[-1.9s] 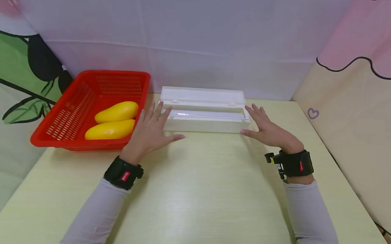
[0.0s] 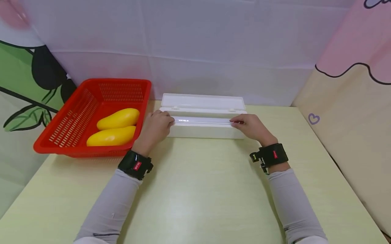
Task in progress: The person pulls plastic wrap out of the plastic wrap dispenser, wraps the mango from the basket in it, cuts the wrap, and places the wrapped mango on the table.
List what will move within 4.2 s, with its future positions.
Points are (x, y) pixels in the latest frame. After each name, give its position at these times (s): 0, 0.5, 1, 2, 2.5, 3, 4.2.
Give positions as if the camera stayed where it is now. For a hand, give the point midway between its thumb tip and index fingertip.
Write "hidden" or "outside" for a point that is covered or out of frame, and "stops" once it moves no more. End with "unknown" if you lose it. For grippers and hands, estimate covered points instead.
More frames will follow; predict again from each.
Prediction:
left hand: (169, 123) (168, 122) (168, 122) (167, 121) (167, 121) (167, 118) (166, 112)
right hand: (226, 123) (226, 123) (227, 122) (228, 118) (229, 119) (231, 118) (234, 112)

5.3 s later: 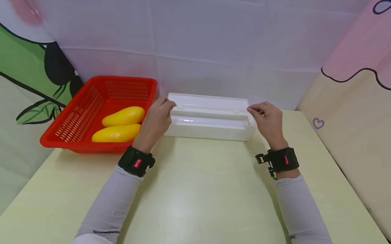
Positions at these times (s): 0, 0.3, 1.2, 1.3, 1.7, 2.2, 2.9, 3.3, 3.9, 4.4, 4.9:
left hand: (169, 108) (169, 106) (167, 102) (166, 102) (165, 101) (164, 99) (163, 97) (162, 96) (161, 93) (158, 94) (157, 93)
right hand: (243, 108) (244, 108) (247, 104) (247, 104) (249, 104) (252, 102) (255, 102) (256, 101) (260, 100) stops

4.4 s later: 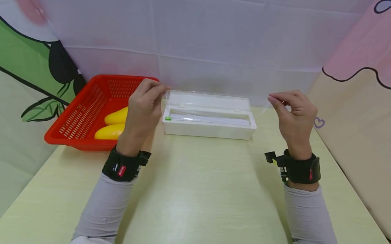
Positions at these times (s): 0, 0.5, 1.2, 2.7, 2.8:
right hand: (265, 97) (267, 96) (270, 95) (277, 95) (278, 95)

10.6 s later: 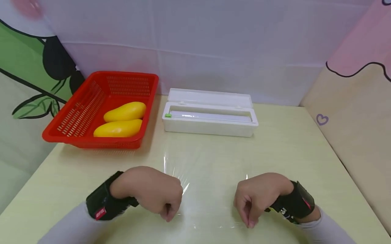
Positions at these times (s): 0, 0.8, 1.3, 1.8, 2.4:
left hand: (161, 215) (164, 216) (165, 220) (164, 215) (178, 168)
right hand: (244, 225) (235, 221) (232, 219) (230, 217) (228, 199)

